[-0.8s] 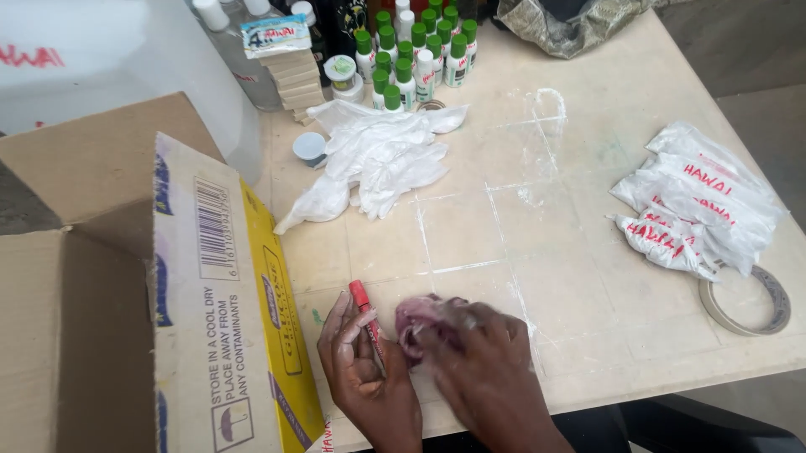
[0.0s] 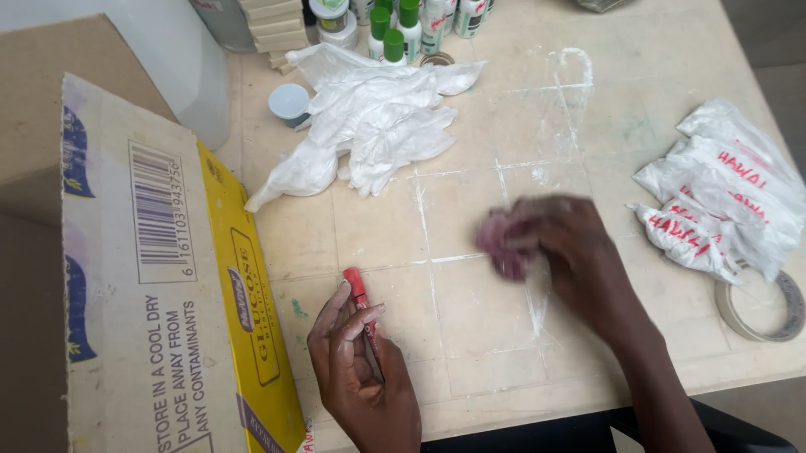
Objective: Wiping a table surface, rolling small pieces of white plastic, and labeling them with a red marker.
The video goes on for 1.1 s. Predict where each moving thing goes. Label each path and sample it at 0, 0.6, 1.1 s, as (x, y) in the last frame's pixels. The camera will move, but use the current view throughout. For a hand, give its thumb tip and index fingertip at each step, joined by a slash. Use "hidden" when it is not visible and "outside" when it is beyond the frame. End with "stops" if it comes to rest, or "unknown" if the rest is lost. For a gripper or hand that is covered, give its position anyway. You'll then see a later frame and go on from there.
crumpled purple cloth: (506, 242) (510, 344) (547, 110)
right hand: (530, 253)/(507, 245) (535, 376)/(515, 359) (578, 138)/(558, 105)

